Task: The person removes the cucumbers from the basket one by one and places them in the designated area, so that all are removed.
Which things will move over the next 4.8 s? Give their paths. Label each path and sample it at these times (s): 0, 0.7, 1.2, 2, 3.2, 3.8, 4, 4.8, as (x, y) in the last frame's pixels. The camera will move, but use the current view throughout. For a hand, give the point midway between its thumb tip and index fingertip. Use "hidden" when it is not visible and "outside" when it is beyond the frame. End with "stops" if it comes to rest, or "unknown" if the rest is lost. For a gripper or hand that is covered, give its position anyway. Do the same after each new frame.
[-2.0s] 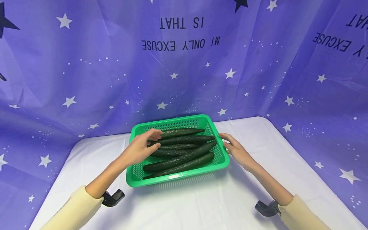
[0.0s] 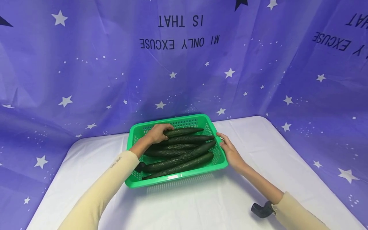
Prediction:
dark green cucumber: (172, 133) (170, 132) (162, 121) (115, 138) (102, 174) (103, 176) (103, 176) (103, 166)
left hand: (170, 134) (172, 132) (163, 120) (120, 132) (105, 166) (107, 168) (107, 167) (107, 141)

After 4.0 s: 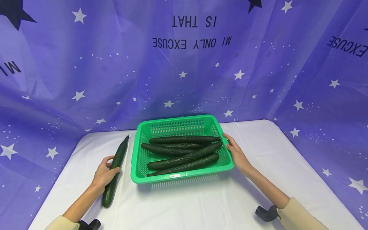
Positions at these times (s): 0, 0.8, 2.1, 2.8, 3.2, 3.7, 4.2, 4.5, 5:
dark green cucumber: (114, 170) (120, 158) stops
dark green cucumber: (185, 139) (185, 139) (185, 139) (187, 138) (187, 139) (185, 125) (177, 111) (167, 110) (131, 120)
left hand: (114, 163) (116, 137) (183, 134) (189, 138) (189, 138) (187, 125) (182, 109) (170, 106) (138, 113)

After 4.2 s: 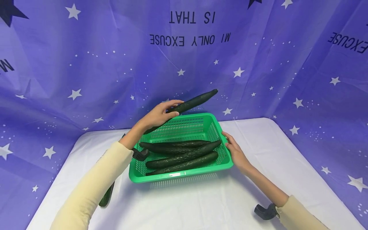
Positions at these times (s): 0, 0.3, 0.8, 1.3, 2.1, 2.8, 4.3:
dark green cucumber: (175, 110) (165, 109) (128, 119) (104, 140) (98, 167) (102, 168) (99, 168)
left hand: (180, 107) (168, 105) (135, 111) (110, 128) (101, 154) (103, 155) (174, 138)

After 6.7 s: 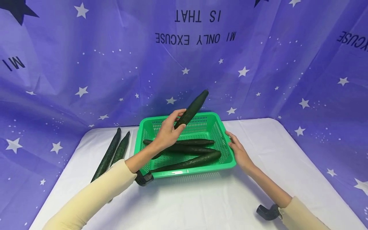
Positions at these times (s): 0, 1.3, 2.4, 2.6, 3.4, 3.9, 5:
dark green cucumber: (178, 128) (96, 151) (91, 167) stops
left hand: (185, 118) (102, 133) (98, 151) (98, 151) (108, 132) (149, 125) (186, 136)

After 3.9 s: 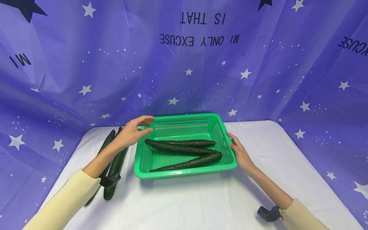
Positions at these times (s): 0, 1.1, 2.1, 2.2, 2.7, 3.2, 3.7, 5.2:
dark green cucumber: (186, 143) (186, 143) (187, 142) (187, 142) (187, 131) (174, 121) (136, 123) (87, 162)
left hand: (152, 125) (188, 137) (187, 143) (187, 142) (188, 130) (174, 119) (139, 118) (84, 156)

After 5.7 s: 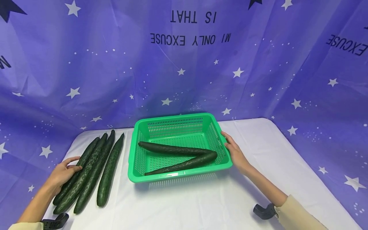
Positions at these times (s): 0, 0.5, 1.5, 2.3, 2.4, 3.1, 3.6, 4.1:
dark green cucumber: (174, 150) (174, 150) (174, 150) (174, 150) (174, 150) (175, 150) (176, 146) (176, 127)
left hand: (77, 162) (75, 154) (155, 135) (181, 144) (182, 144) (183, 150) (184, 145) (181, 125)

